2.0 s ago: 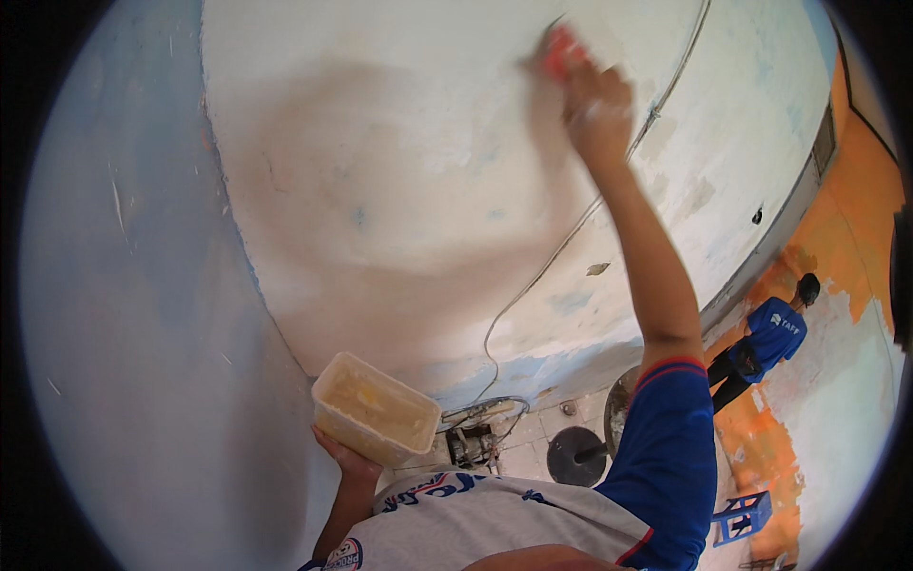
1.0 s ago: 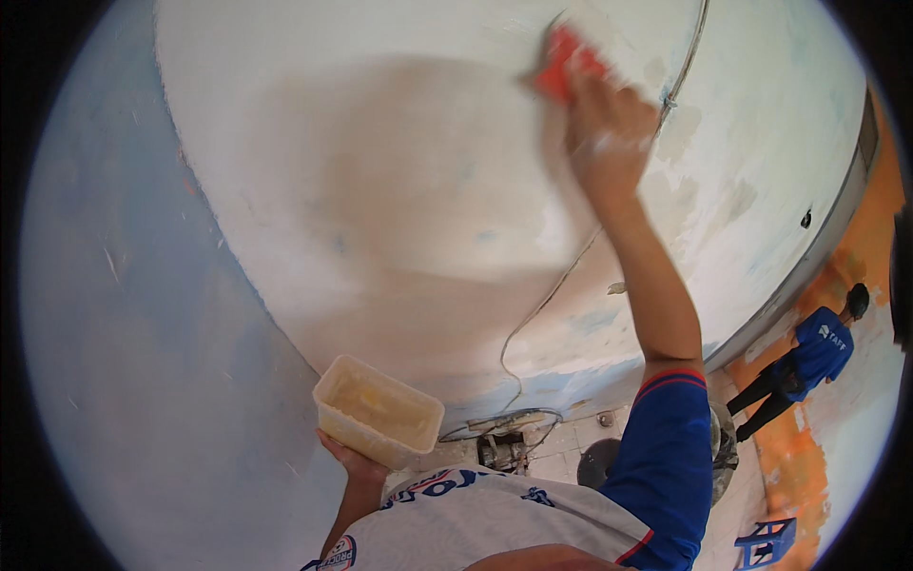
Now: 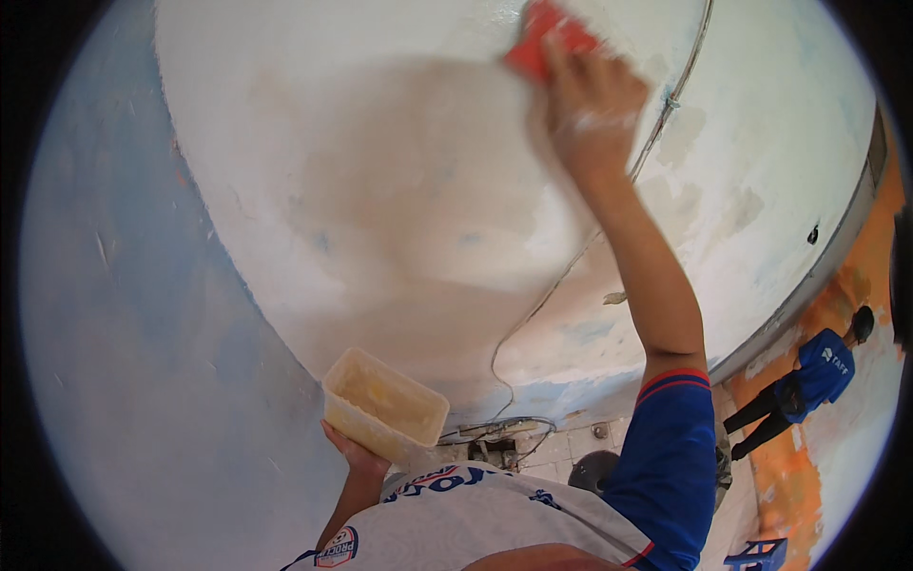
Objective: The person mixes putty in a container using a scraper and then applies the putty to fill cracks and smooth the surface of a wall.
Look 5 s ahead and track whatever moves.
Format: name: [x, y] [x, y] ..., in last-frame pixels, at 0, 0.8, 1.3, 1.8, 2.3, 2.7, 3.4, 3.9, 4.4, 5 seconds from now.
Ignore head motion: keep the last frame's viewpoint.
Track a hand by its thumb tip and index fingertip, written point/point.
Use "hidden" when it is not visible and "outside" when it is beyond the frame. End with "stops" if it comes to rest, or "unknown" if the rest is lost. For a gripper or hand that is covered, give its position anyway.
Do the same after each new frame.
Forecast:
red putty scraper: [549, 40] [449, 109] [477, 119] [361, 378] [318, 414] [329, 405] [398, 422] [402, 425] [414, 416] [466, 376]
translucent plastic putty container: [384, 407] [387, 405] [385, 422] [351, 406] [324, 398] [331, 394] [339, 401] [345, 399] [375, 414] [400, 408]
left hand: [321, 423]/[354, 392] [324, 421]/[357, 389] [317, 431]/[355, 399] [281, 423]/[315, 381] [267, 424]/[296, 384] [268, 420]/[301, 378] [265, 416]/[296, 375] [272, 405]/[307, 368] [308, 403]/[348, 380] [335, 397]/[376, 379]
right hand: [543, 94]/[535, 49] [493, 137]/[471, 99] [506, 138]/[475, 115] [371, 366]/[355, 331] [343, 424]/[316, 406] [349, 414]/[324, 397] [404, 400]/[393, 381] [403, 403]/[391, 386] [417, 390]/[410, 373] [480, 358]/[473, 352]

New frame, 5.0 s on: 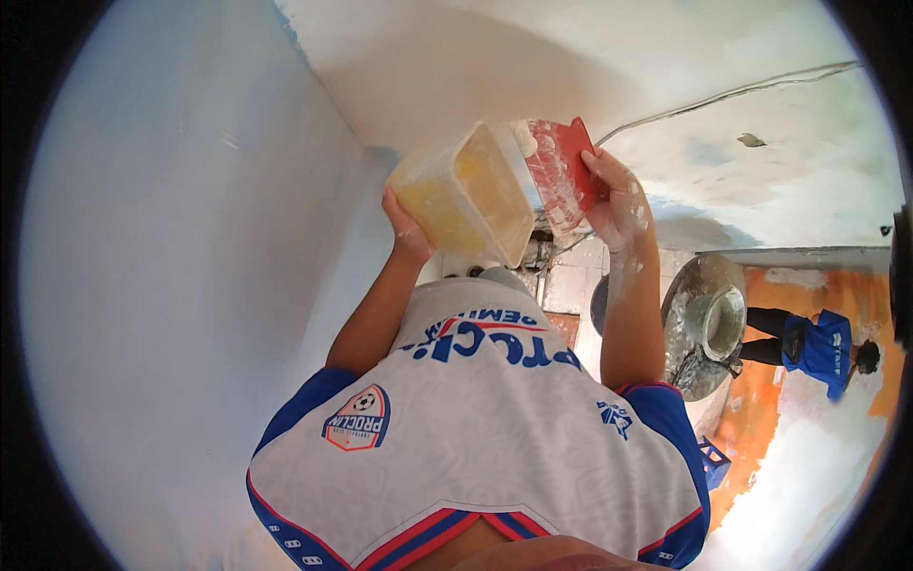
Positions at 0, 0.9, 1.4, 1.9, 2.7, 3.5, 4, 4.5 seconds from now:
red putty scraper: [561, 171] [822, 78] hidden hidden hidden hidden hidden outside
translucent plastic putty container: [461, 196] [479, 205] [466, 206] [466, 215] [458, 217] [465, 215] [468, 217] [464, 225]
left hand: [380, 183]/[431, 157] [400, 194]/[449, 170] [385, 203]/[434, 176] [383, 212]/[434, 185] [380, 216]/[428, 185] [387, 214]/[436, 186] [383, 217]/[432, 188] [383, 221]/[438, 193]
right hand: [583, 154]/[573, 143] [816, 103]/[819, 78] unknown

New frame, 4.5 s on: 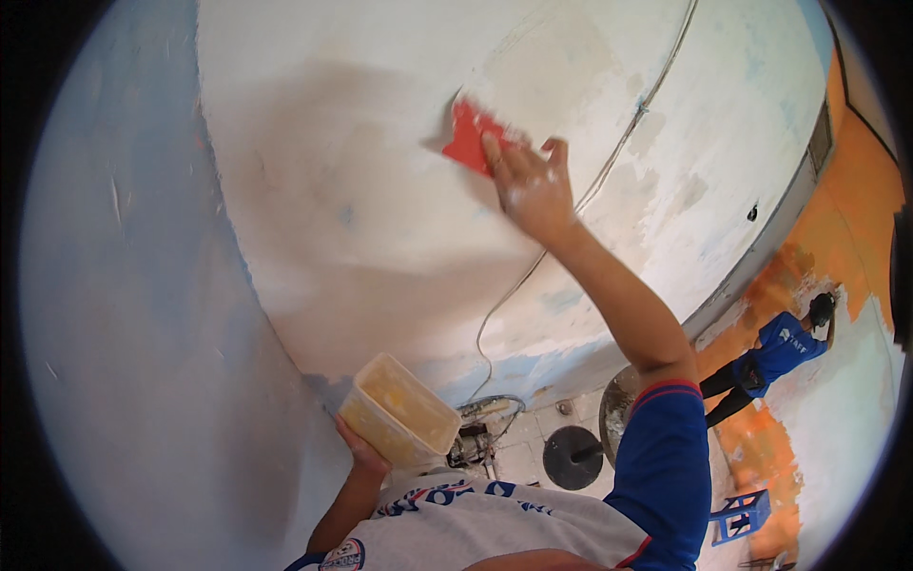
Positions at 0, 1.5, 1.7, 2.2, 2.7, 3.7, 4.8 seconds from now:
red putty scraper: [478, 137] [462, 199] [574, 109] [593, 101] [605, 93] [582, 75] [504, 104]
translucent plastic putty container: [399, 413] [393, 435] [392, 439] [389, 449] [387, 458] [400, 449] [400, 453]
left hand: [334, 415]/[374, 391] [330, 441]/[366, 415] unknown
right hand: [514, 156]/[497, 132] [517, 197]/[495, 174] [576, 133]/[565, 110] [592, 140]/[580, 115] [587, 147]/[574, 119] [574, 128]/[566, 106] [541, 158]/[519, 129]

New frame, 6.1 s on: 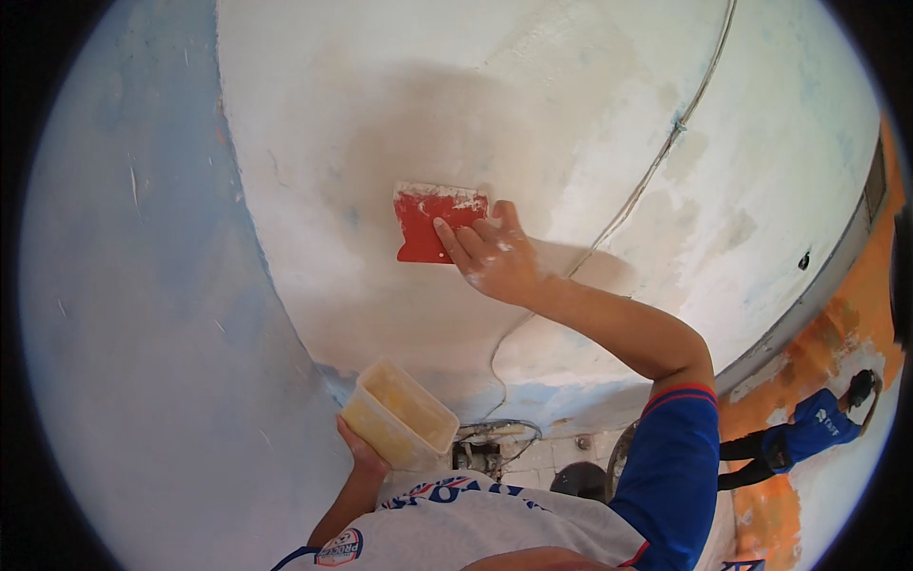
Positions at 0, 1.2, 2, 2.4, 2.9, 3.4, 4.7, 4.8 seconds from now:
red putty scraper: [438, 223] [518, 112] [509, 121] [525, 118] [514, 118] [529, 115] [503, 106] [498, 108]
translucent plastic putty container: [398, 414] [382, 410] [374, 409] [370, 409] [370, 412] hidden [372, 412] [374, 416]
left hand: [335, 418]/[373, 394] [318, 405]/[356, 386] unknown
right hand: [472, 232]/[451, 207] [553, 165]/[524, 120] [529, 172]/[506, 122] [536, 170]/[516, 113] [525, 167]/[500, 113] [539, 169]/[518, 106] [539, 138]/[517, 115] [531, 145]/[512, 115]

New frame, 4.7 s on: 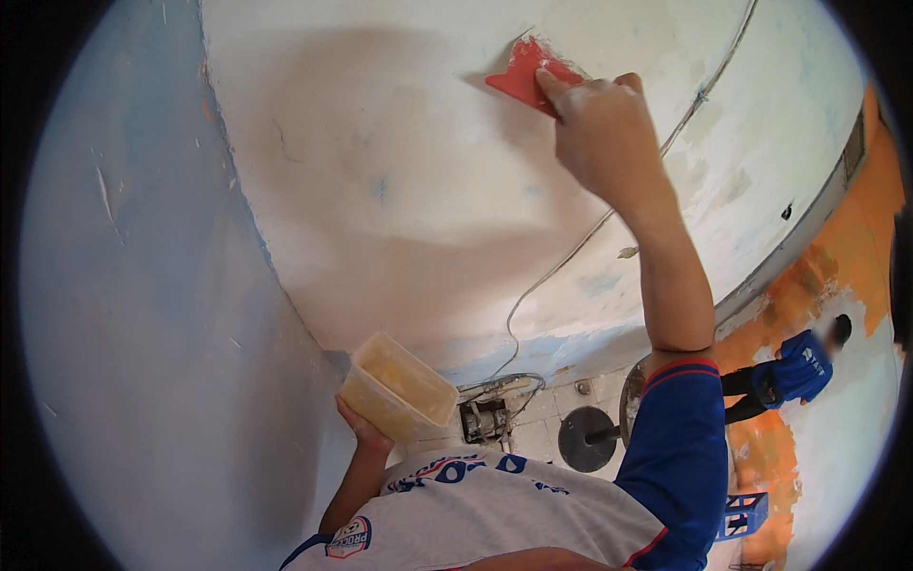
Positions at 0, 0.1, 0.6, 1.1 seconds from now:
red putty scraper: [535, 76] [529, 77] [523, 87] [507, 119]
right hand: [574, 108]/[549, 85] [565, 114]/[542, 84] [544, 130]/[525, 82] [536, 153]/[511, 103]

